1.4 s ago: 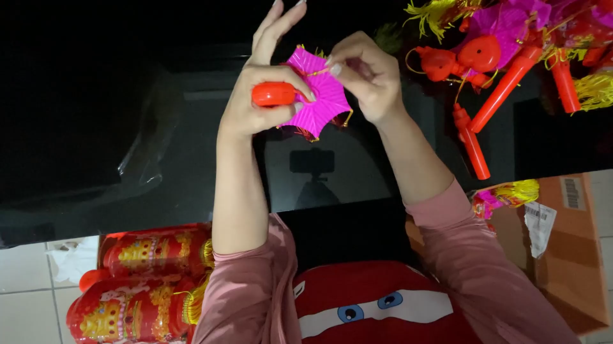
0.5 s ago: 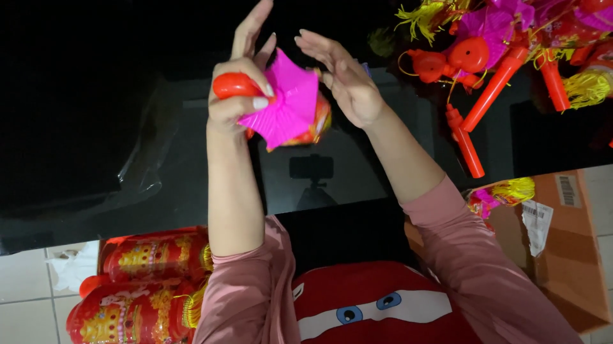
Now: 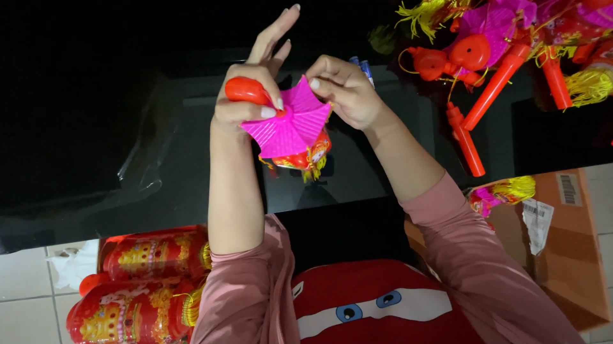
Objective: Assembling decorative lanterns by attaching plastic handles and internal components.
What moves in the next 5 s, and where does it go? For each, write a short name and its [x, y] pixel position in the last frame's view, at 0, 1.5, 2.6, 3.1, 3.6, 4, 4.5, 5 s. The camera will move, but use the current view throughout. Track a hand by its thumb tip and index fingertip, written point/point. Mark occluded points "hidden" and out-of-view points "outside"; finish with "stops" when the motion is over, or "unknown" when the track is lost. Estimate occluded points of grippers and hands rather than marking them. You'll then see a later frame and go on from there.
red lantern with pink roof: [292, 126] [275, 48] [296, 53] [281, 45] [264, 44] [284, 73] [262, 71] [283, 80]
red plastic handle tube: hidden hidden [255, 125] [255, 125] [255, 125] [250, 137] [258, 154] [262, 161]
left hand: [269, 116]/[277, 109] [250, 34]/[248, 24] [271, 41]/[273, 28] [245, 31]/[249, 18] [214, 35]/[223, 21] [195, 41]/[223, 41] [164, 44]/[191, 39] [235, 57]/[251, 57]
right hand: [311, 82]/[308, 86] [300, 78]/[321, 60] [315, 83]/[337, 23] [295, 84]/[302, 84] [302, 90]/[313, 86] [292, 117]/[326, 28] [296, 115]/[290, 128] [296, 104]/[305, 83]

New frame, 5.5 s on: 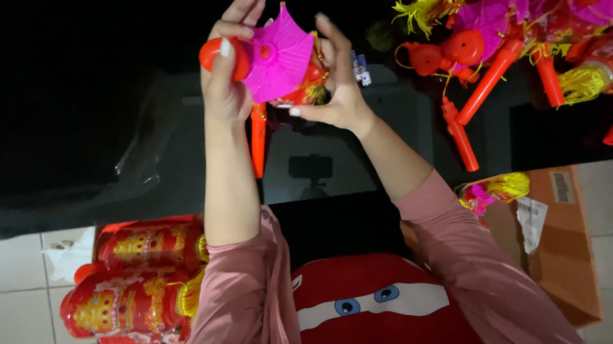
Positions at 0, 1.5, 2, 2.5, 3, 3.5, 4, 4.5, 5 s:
red lantern with pink roof: [285, 63] [367, 38] [390, 26] [344, 22] [337, 17] [324, 22] [290, 17] [323, 46] [322, 39]
red plastic handle tube: [258, 150] [239, 42] [265, 51] [270, 32] [259, 26] [278, 39] [270, 83] [274, 60] [272, 55]
left hand: [231, 43]/[250, 39] [224, 30]/[255, 6] [253, 35]/[290, 17] [312, 54]/[291, 23] [306, 48]/[280, 5] [321, 76]/[290, 3] [288, 67]/[268, 7] [303, 95]/outside [307, 90]/outside
right hand: [292, 111]/[323, 26] [408, 22]/[381, 16] [405, 10]/[363, 3] [375, 33]/[340, 7] [337, 66]/outside [305, 75]/[345, 21] [337, 71]/[329, 55] [351, 59]/[348, 40] [329, 99]/[325, 54]

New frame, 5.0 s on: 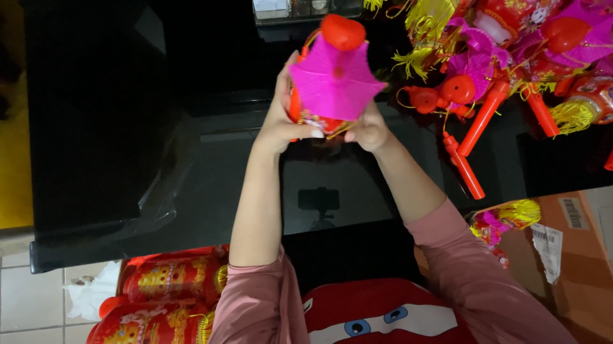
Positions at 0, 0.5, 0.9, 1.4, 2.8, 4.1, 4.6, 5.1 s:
red lantern with pink roof: [333, 88] [341, 81] [339, 84] [344, 82] [339, 88] [335, 92] [351, 72] [354, 67]
red plastic handle tube: [294, 105] [295, 89] [278, 98] [284, 97] [277, 93] [282, 86] [287, 89] [287, 87]
left hand: [322, 131]/[297, 54] [322, 107]/[301, 58] [272, 76]/[286, 55] [273, 76]/[302, 64] [273, 77]/[291, 78] [304, 88]/[305, 76] [314, 97]/[310, 87] [303, 100]/[308, 100]
right hand: [341, 137]/[336, 99] [339, 112]/[356, 67] [345, 107]/[358, 60] [362, 100]/[360, 59] [356, 104]/[354, 63] [345, 114]/[347, 70] [348, 106]/[370, 57] [345, 104]/[386, 50]

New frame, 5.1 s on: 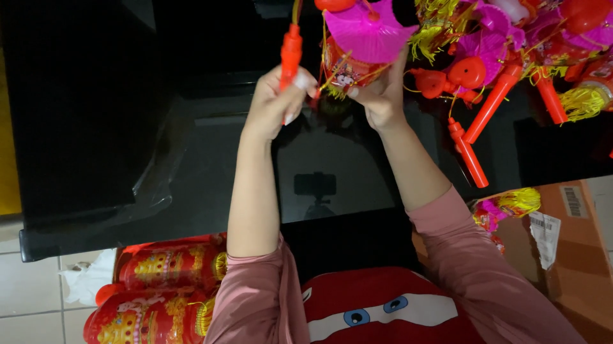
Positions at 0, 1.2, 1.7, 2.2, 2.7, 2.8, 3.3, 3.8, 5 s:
red lantern with pink roof: [362, 48] [326, 73] [326, 73] [326, 73] [326, 73] [326, 73] [326, 73] [326, 73] [323, 53]
red plastic handle tube: [288, 69] [333, 78] [330, 77] [325, 72] [325, 71] [325, 73] [323, 71] [322, 75] [299, 72]
left hand: [305, 83]/[310, 83] [300, 66]/[306, 34] [292, 64]/[304, 50] [285, 62]/[296, 46] [288, 61]/[299, 46] [289, 63]/[301, 47] [293, 63]/[303, 47] [294, 64]/[305, 47] [289, 62]/[299, 60]
right hand: [349, 88]/[396, 29] [350, 85]/[345, 90] [344, 85]/[342, 73] [341, 84]/[344, 69] [345, 85]/[353, 68] [361, 77]/[344, 64] [352, 79]/[338, 66] [349, 79]/[337, 72] [313, 114]/[315, 86]

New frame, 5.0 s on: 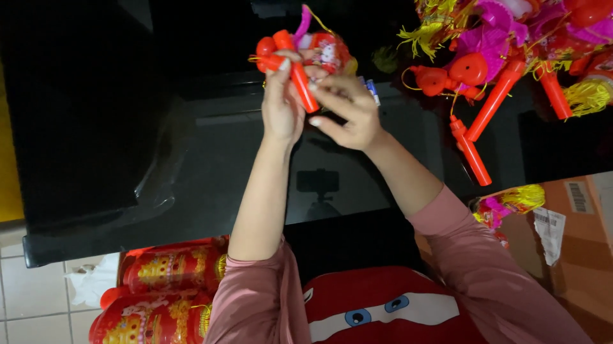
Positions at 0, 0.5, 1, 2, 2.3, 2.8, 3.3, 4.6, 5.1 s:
red plastic handle tube: [297, 73] [290, 74] [312, 81] [316, 79] [316, 78] [319, 79] [341, 90] [344, 94] [346, 94]
blue and white battery: [373, 93] hidden hidden [373, 97] [373, 95] [369, 95] [379, 61] [375, 67] [374, 70]
left hand: [286, 63]/[296, 61] [287, 68]/[294, 65] [296, 71]/[312, 74] [301, 63]/[312, 69] [301, 63]/[312, 70] [305, 62]/[316, 71] [333, 80]/[334, 92] [336, 83]/[337, 102] [335, 83]/[336, 99]
right hand: [311, 115]/[313, 87] [358, 81]/[365, 67] [362, 85]/[366, 70] [356, 122]/[371, 90] [360, 107]/[373, 91] [365, 87]/[358, 65] [385, 60]/[395, 48] [382, 67]/[390, 55] [381, 67]/[387, 56]

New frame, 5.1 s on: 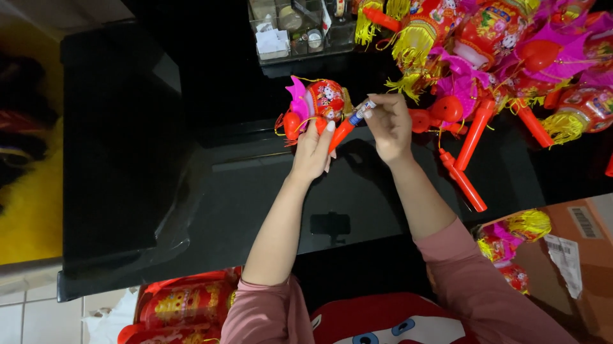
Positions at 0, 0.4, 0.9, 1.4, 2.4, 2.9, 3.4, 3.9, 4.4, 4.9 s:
red plastic handle tube: [341, 134] [338, 132] [336, 131] [321, 125] [330, 127] [341, 131] [336, 131] [346, 124] [343, 125] [342, 133]
blue and white battery: hidden hidden hidden hidden [363, 122] [371, 109] [345, 115] [365, 101] [330, 111] hidden
left hand: [331, 125]/[333, 138] [328, 124]/[330, 138] [327, 123]/[331, 139] [308, 120]/[317, 129] [321, 122]/[326, 132] [332, 127]/[336, 134] [325, 123]/[333, 132] [315, 115]/[314, 96] [322, 119]/[315, 114] [322, 118]/[316, 114]
right hand: [369, 111]/[373, 102] [373, 109]/[377, 99] [349, 123]/[345, 113] [351, 115]/[352, 101] [357, 132]/[357, 116] [386, 107]/[390, 98] [335, 133]/[352, 93] [353, 114]/[346, 102] [339, 131]/[341, 111] [331, 134]/[335, 120]

